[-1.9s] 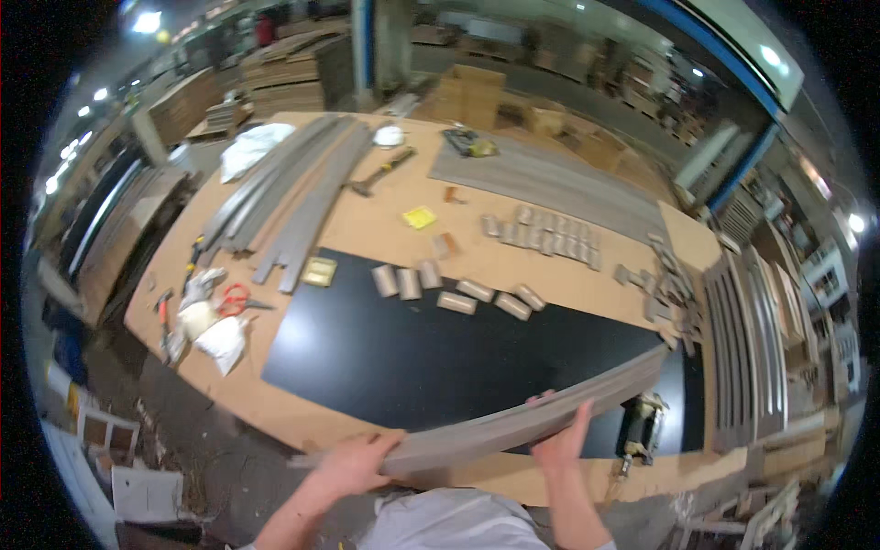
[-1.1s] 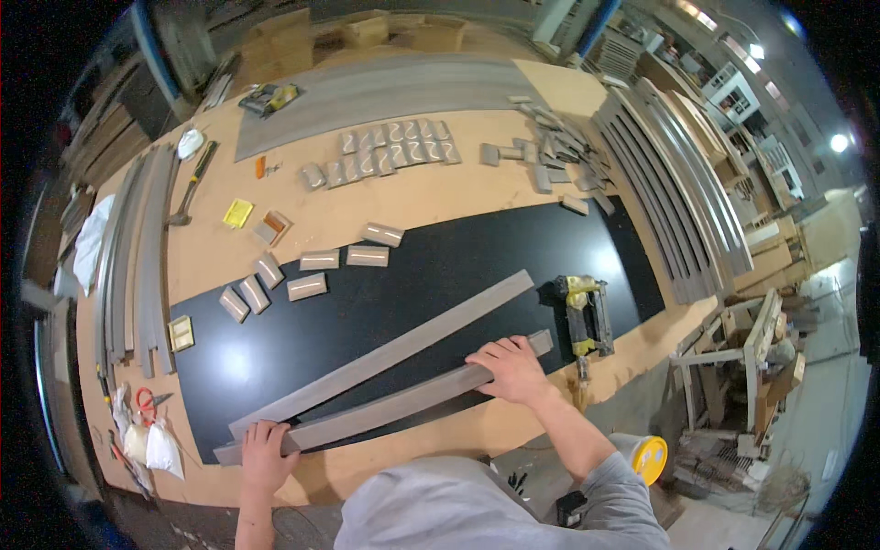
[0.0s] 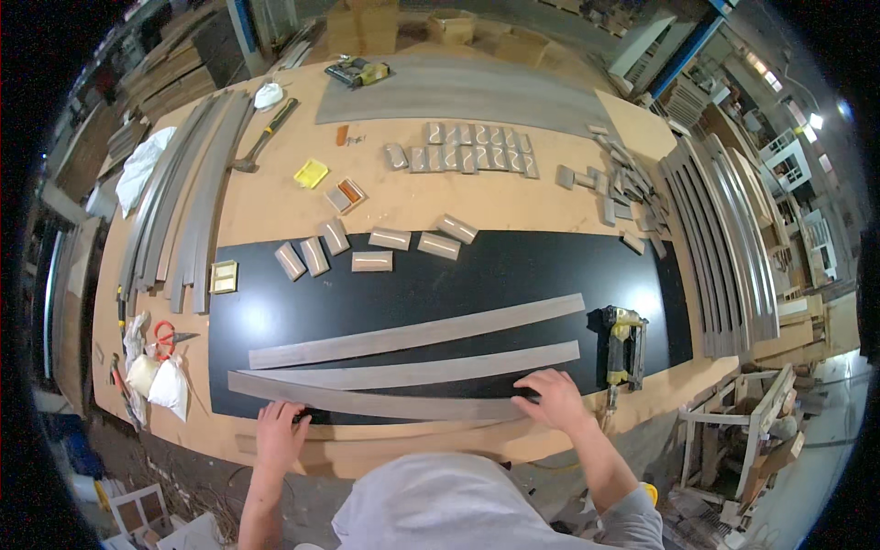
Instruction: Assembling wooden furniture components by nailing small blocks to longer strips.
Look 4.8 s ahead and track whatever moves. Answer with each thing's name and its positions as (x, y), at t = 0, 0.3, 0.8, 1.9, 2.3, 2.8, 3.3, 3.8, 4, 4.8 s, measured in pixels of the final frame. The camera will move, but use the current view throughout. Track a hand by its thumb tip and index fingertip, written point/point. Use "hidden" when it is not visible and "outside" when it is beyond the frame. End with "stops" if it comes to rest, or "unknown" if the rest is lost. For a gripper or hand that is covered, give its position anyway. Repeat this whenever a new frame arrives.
long grey and tan wooden strip: (419, 334) (419, 334) (419, 334) (419, 334) (419, 334) (406, 331) (414, 331) (407, 328) (416, 323) (442, 324)
long grey and tan wooden strip: (417, 373) (417, 373) (417, 373) (411, 358) (409, 357) (412, 359) (412, 359) (408, 351) (415, 346) (439, 347)
long grey and tan wooden strip: (392, 404) (400, 404) (406, 401) (412, 383) (412, 383) (412, 383) (412, 383) (408, 375) (414, 371) (438, 367)
long grey and tan wooden strip: (399, 446) (399, 446) (404, 442) (413, 407) (413, 407) (413, 407) (413, 407) (409, 399) (415, 395) (445, 387)
left hand: (304, 424)/(300, 404) (310, 410)/(307, 388) (336, 461)/(325, 430) (264, 375)/(238, 359) (237, 366)/(234, 369) (243, 345)/(238, 343) (259, 360)/(248, 345) (306, 366)/(285, 335) (311, 358)/(297, 333) (362, 362)/(348, 332)
right hand: (515, 405)/(519, 388) (505, 420)/(507, 393) (500, 435)/(500, 399) (555, 341)/(579, 319) (583, 331)/(585, 340) (557, 297)/(578, 290) (575, 328)/(580, 321) (547, 343)/(566, 320) (552, 341)/(569, 318) (555, 352)/(575, 327)

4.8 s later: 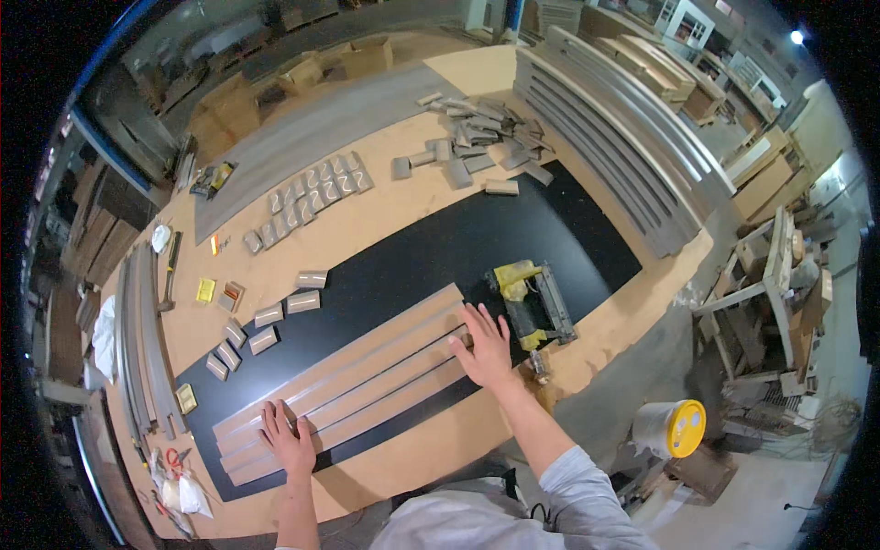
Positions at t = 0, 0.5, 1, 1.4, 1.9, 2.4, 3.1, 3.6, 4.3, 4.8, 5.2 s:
long grey and tan wooden strip: (340, 362) (340, 362) (340, 362) (340, 362) (340, 362) (340, 362) (345, 357) (321, 356) (316, 350) (320, 352) (338, 338)
yellow pneumatic nail gun: (531, 304) (532, 286) (537, 272) stops
small wooden block with glue line: (312, 279) (312, 279) (312, 279) (321, 277) (386, 380) (411, 384) (468, 309) (440, 276) (413, 301) (433, 283) (434, 290)
left hand: (300, 422)/(278, 402) (304, 425)/(281, 406) (306, 435)/(281, 418) (312, 430)/(288, 411) (352, 378)/(399, 391) (410, 395)/(412, 380) (366, 349)/(357, 334) (338, 346)/(338, 332) (397, 333)/(402, 331) (392, 333)/(384, 309) (412, 324)/(404, 297)
right hand: (454, 342)/(465, 309) (520, 313)/(518, 286) (354, 300)/(349, 268) (335, 292)/(325, 263) (415, 386)/(387, 349) (427, 416)/(420, 370) (478, 330)/(477, 300) (459, 294)/(450, 269) (438, 314)/(423, 286) (455, 296)/(443, 273) (447, 308)/(435, 285)

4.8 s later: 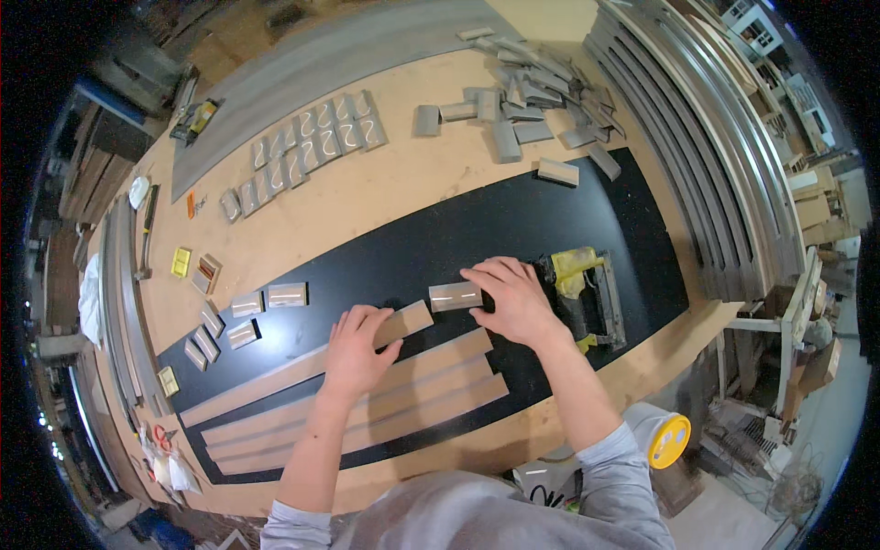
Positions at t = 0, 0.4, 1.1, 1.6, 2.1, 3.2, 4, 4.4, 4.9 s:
long grey and tan wooden strip: (308, 367) (328, 358) (327, 355) (326, 355) (326, 356) (318, 358) stops
yellow pneumatic nail gun: (584, 296) (584, 296) (584, 296) (584, 296) (584, 296) (508, 312) (509, 322) (468, 330) (461, 333)
left hand: (396, 344)/(388, 313) (421, 338)/(415, 304) (414, 336)/(413, 303) (414, 334)/(411, 302) (420, 333)/(416, 300) (434, 328)/(428, 300) (437, 329)/(432, 296) (435, 331)/(426, 287) (437, 329)/(423, 279)
right hand: (479, 308)/(469, 278) (467, 321)/(456, 290) (464, 317)/(455, 288) (457, 343)/(465, 313) (462, 344)/(467, 311) (472, 323)/(468, 278) (471, 335)/(470, 288) (428, 343)/(430, 296) (421, 350)/(423, 299)

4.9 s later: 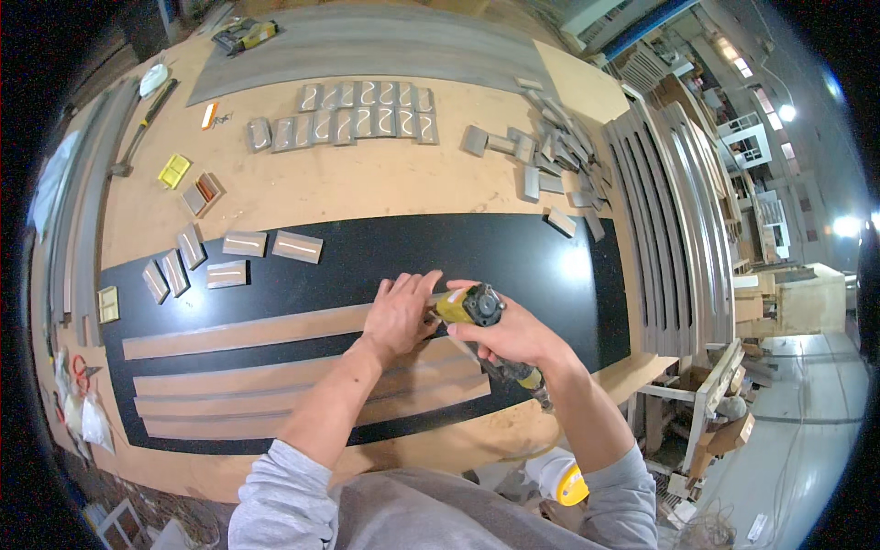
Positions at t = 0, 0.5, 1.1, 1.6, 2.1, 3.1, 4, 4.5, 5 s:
long grey and tan wooden strip: (291, 327) (285, 328) (276, 318) stops
yellow pneumatic nail gun: (481, 326) (482, 335) (509, 425) (439, 520) (290, 496) (292, 495) stops
small clear box of nails: (204, 194) (204, 194) (204, 194) (204, 194) (204, 194) (203, 200) (141, 235) stops
left hand: (433, 324)/(436, 273) (432, 322)/(435, 277) (451, 450)/(434, 404) (239, 442)/(234, 427) (137, 398)/(135, 388) (200, 217)/(210, 198) (144, 232)/(146, 225) (142, 207)/(144, 201) (161, 212)/(158, 207)
right hand: (450, 332)/(448, 289) (448, 345)/(452, 298) (593, 443)/(545, 368) (463, 534)/(425, 489) (283, 507)/(284, 462) (283, 516)/(290, 477) (293, 521)/(292, 465) (292, 524)/(293, 468) (293, 514)/(290, 469)

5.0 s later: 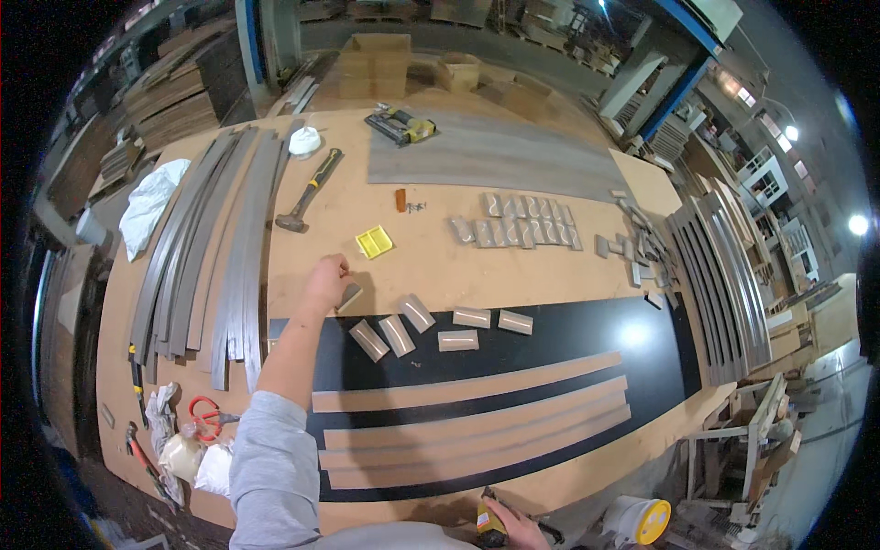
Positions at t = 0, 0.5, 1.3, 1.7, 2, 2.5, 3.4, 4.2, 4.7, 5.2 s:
yellow pneumatic nail gun: (495, 524) (498, 522) (620, 528) (623, 516) (640, 491) (667, 445) (692, 427) (691, 422) (682, 424) (679, 421)
copper-colored strip of nails: hidden (353, 306) (597, 517) (621, 503) (637, 467) (655, 420) (688, 408) (686, 400) (674, 403) hidden
left hand: (350, 277)/(345, 272) (350, 303)/(349, 290) (580, 517)/(590, 505) (597, 523)/(613, 504) (606, 511)/(614, 472) (637, 463)/(635, 422) (684, 416)/(677, 414) (683, 404)/(677, 401) (682, 403)/(676, 395) (624, 396)/(632, 375)
right hand: (486, 541)/(485, 502) (485, 541)/(490, 496) (654, 543)/(654, 483) (654, 529)/(650, 480) (661, 498)/(651, 457) (690, 450)/(675, 419) (714, 434)/(699, 399) (712, 431)/(697, 396) (707, 430)/(691, 397) (691, 426)/(679, 402)

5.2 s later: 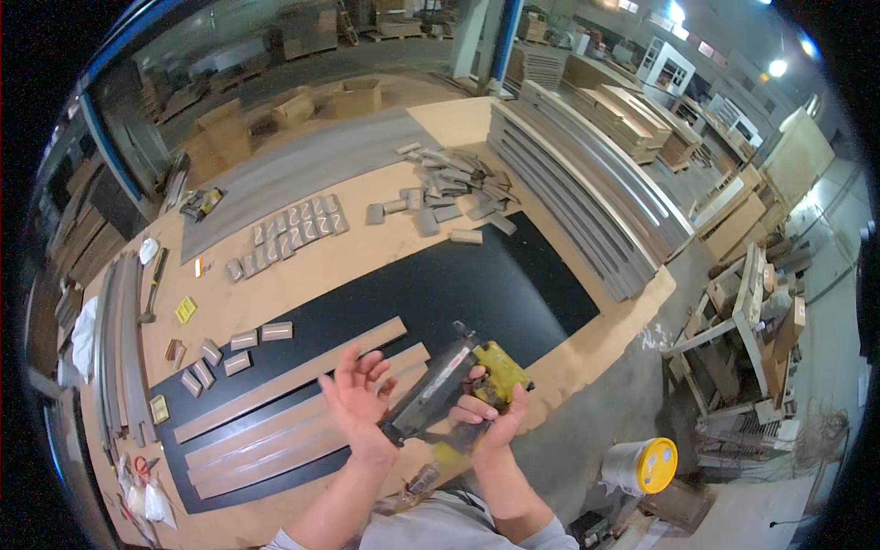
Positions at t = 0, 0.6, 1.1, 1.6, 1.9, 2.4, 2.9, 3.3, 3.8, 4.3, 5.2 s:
yellow pneumatic nail gun: (465, 390) (460, 345) (398, 326) (393, 327) (397, 331) (445, 307) (478, 313) stops
small wooden block with glue line: (276, 331) (276, 331) (276, 331) (276, 331) (276, 331) (276, 331) (276, 330) (375, 387) (388, 405) (378, 422) (370, 433)
left hand: (315, 381)/(354, 350) (380, 356)/(368, 329) (387, 356)/(377, 338) (387, 357)/(377, 338) (387, 356)/(378, 339) (388, 357)/(376, 332) (270, 344)/(271, 322) (367, 405)/(367, 376) (360, 409)/(371, 415) (356, 407)/(363, 427) (353, 425)/(357, 428)
right hand: (522, 386)/(486, 358) (451, 365)/(441, 321) (387, 341)/(378, 316) (379, 342)/(376, 318) (382, 348)/(379, 320) (427, 322)/(428, 290) (445, 350)/(449, 322) (388, 407)/(377, 372) (399, 425)/(393, 391) (393, 441)/(383, 411) (401, 440)/(382, 423)

